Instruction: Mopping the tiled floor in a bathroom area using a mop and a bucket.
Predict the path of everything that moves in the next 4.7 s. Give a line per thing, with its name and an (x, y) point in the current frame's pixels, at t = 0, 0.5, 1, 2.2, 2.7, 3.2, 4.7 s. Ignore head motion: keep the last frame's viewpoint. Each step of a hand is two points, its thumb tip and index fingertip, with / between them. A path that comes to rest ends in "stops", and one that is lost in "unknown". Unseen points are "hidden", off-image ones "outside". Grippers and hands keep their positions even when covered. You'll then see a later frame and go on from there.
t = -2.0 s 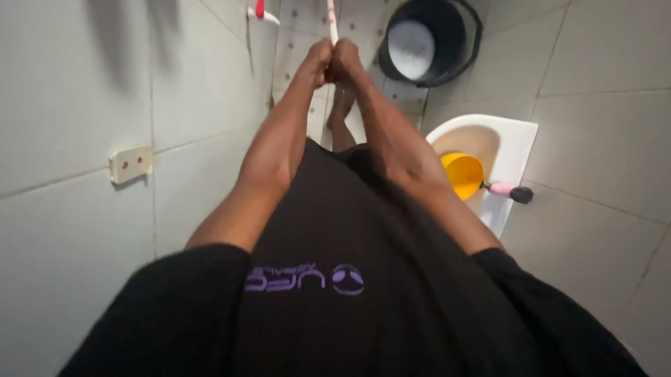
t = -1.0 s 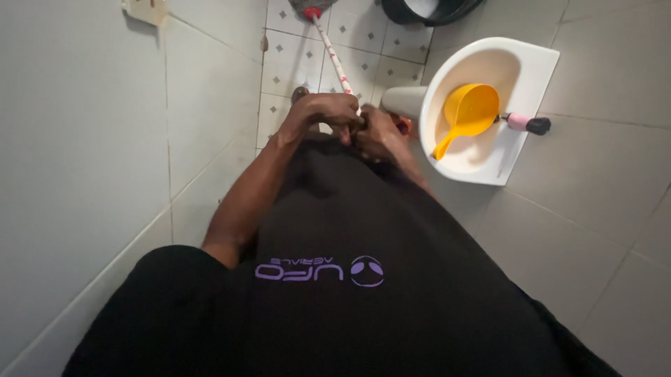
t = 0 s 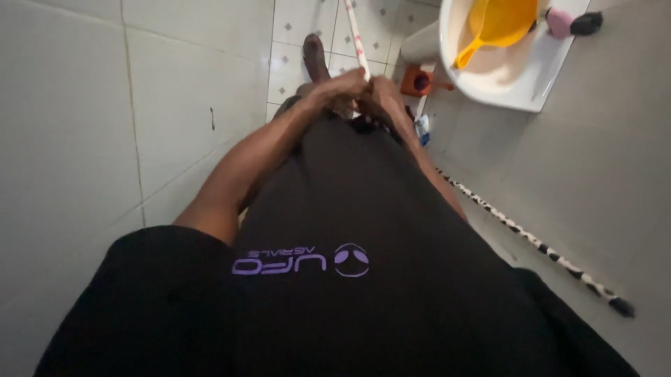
mop with white and red handle and grey head: (355, 31) (351, 67) (354, 3) outside outside (355, 43) outside
left hand: (371, 95)/(369, 97) (368, 122)/(364, 129) (362, 65)/(355, 62) outside (368, 67)/(360, 50) (354, 114)/(357, 109) outside
right hand: (361, 93)/(362, 96) (364, 132)/(359, 137) (353, 67)/(351, 64) outside (361, 70)/(356, 70) (364, 112)/(356, 112) outside

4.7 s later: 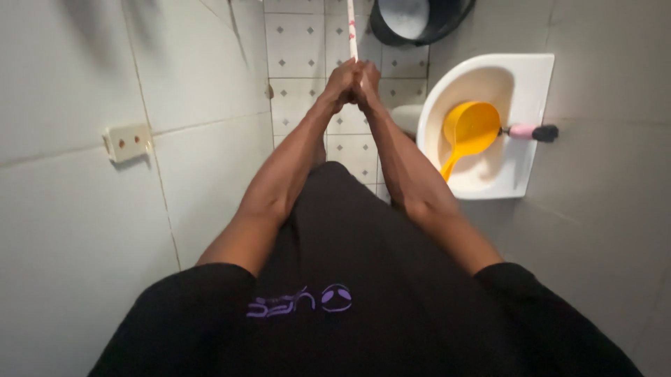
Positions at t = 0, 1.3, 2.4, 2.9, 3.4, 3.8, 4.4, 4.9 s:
mop with white and red handle and grey head: (352, 27) (348, 164) (336, 9) (355, 73) (359, 171) (350, 178) (365, 96) (377, 18)
left hand: (358, 59)/(365, 64) (368, 220)/(362, 220) (336, 20)/(342, 19) (373, 123)/(373, 122) (358, 250)/(368, 227) (355, 241)/(356, 230) (362, 158)/(359, 150) (376, 39)/(381, 39)
right hand: (354, 71)/(353, 77) (359, 234)/(351, 232) (341, 40)/(346, 54) (364, 122)/(360, 131) (361, 236)/(356, 239) (351, 244)/(347, 245) (357, 150)/(353, 151) (371, 39)/(367, 46)

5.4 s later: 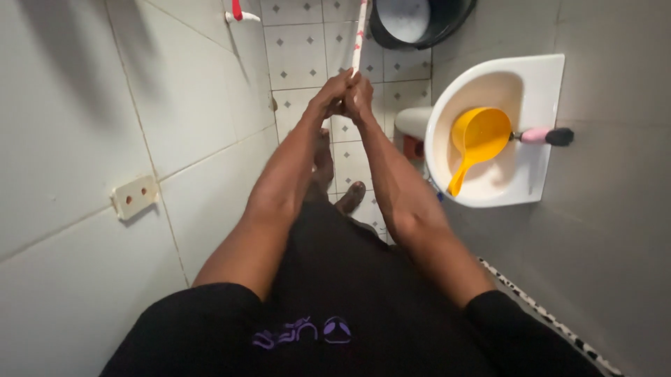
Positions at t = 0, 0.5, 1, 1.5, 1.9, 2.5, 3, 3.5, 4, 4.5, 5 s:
mop with white and red handle and grey head: (360, 34) (347, 134) (337, 206) (335, 168) (329, 77) outside (327, 85) (345, 203) (330, 169) (299, 84) (300, 84)
left hand: (353, 69)/(356, 79) (364, 214)/(363, 202) (368, 261)/(372, 250) (360, 250)/(359, 240) (337, 131)/(341, 119) (339, 40)/(346, 49) (348, 162)/(349, 140) (373, 255)/(377, 240) (362, 239)/(357, 221) (321, 126)/(318, 111) (332, 134)/(331, 120)
right hand: (347, 74)/(346, 84) (357, 211)/(354, 217) (357, 281)/(356, 279) (353, 254)/(352, 245) (334, 141)/(332, 142) (334, 44)/(335, 51) (340, 162)/(341, 155) (364, 264)/(365, 259) (354, 248)/(356, 231) (313, 135)/(319, 131) (314, 153)/(321, 141)

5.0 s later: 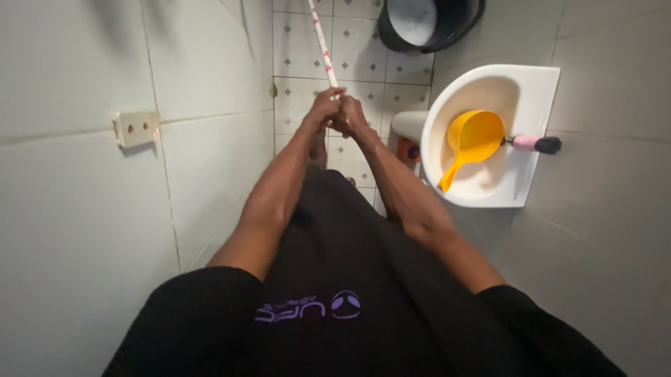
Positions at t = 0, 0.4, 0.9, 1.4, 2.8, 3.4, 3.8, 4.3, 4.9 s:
mop with white and red handle and grey head: (321, 40) (342, 119) (350, 184) (329, 125) (347, 109) (356, 194) (361, 171) (375, 76) (377, 45)
left hand: (344, 102)/(345, 87) (376, 191)/(383, 175) (384, 239)/(388, 227) (369, 194)/(374, 191) (375, 175)/(378, 169) (388, 246)/(392, 238) (391, 241)/(390, 235) (379, 111)/(373, 107) (372, 94)/(372, 72)
right hand: (326, 114)/(334, 103) (374, 195)/(373, 193) (387, 263)/(386, 246) (358, 205)/(358, 194) (368, 185)/(366, 180) (389, 264)/(386, 260) (381, 243)/(380, 234) (364, 111)/(363, 120) (370, 78)/(365, 91)

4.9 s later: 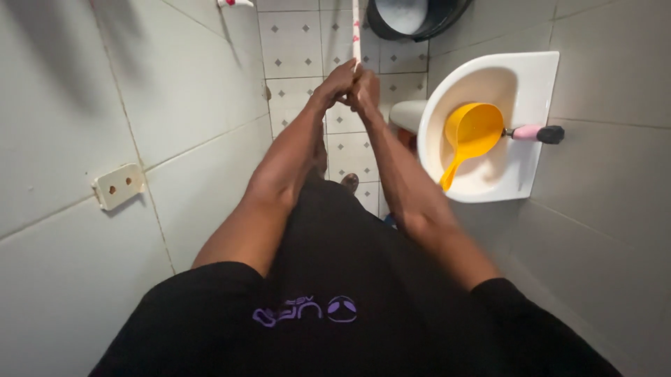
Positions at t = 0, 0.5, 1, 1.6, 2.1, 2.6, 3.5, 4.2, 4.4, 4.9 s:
mop with white and red handle and grey head: (356, 29) (363, 126) (370, 240) (364, 189) (354, 97) (357, 68) (361, 234) (344, 195) (328, 149) (307, 89)
left hand: (357, 83)/(355, 60) (381, 200)/(370, 174) (396, 293)/(393, 296) (384, 253)/(380, 249) (350, 127)/(358, 126) (353, 94)/(361, 92) (402, 295)/(405, 283) (384, 254)/(389, 252) (363, 185)/(372, 185) (331, 125)/(336, 120)
right hand: (352, 66)/(349, 80) (373, 204)/(373, 203) (390, 311)/(388, 310) (380, 272)/(377, 266) (348, 124)/(352, 124) (358, 85)/(351, 91) (395, 306)/(395, 300) (370, 264)/(371, 248) (350, 212)/(356, 204) (316, 152)/(320, 149)

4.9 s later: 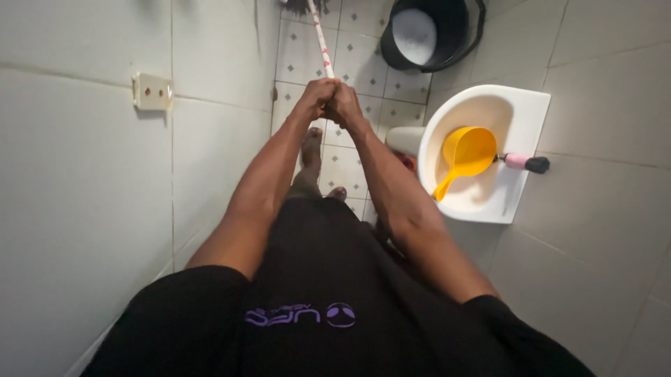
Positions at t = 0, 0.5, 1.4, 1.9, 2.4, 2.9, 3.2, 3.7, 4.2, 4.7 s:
mop with white and red handle and grey head: (321, 37) (332, 70) (366, 234) (371, 158) (383, 47) (390, 41) (376, 104) (369, 204) (363, 199) (352, 102)
left hand: (337, 84)/(342, 81) (369, 136)/(372, 138) (396, 296)/(389, 297) (391, 230)/(387, 218) (377, 98)/(375, 107) (388, 90)/(385, 100) (386, 174)/(384, 169) (386, 261)/(389, 252) (382, 248)/(382, 259) (354, 131)/(362, 131)
right hand: (320, 101)/(324, 99) (356, 145)/(357, 147) (394, 312)/(392, 304) (378, 238)/(375, 232) (369, 91)/(373, 97) (377, 89)/(369, 96) (377, 174)/(372, 180) (377, 271)/(385, 273) (376, 270)/(379, 260) (350, 150)/(357, 154)

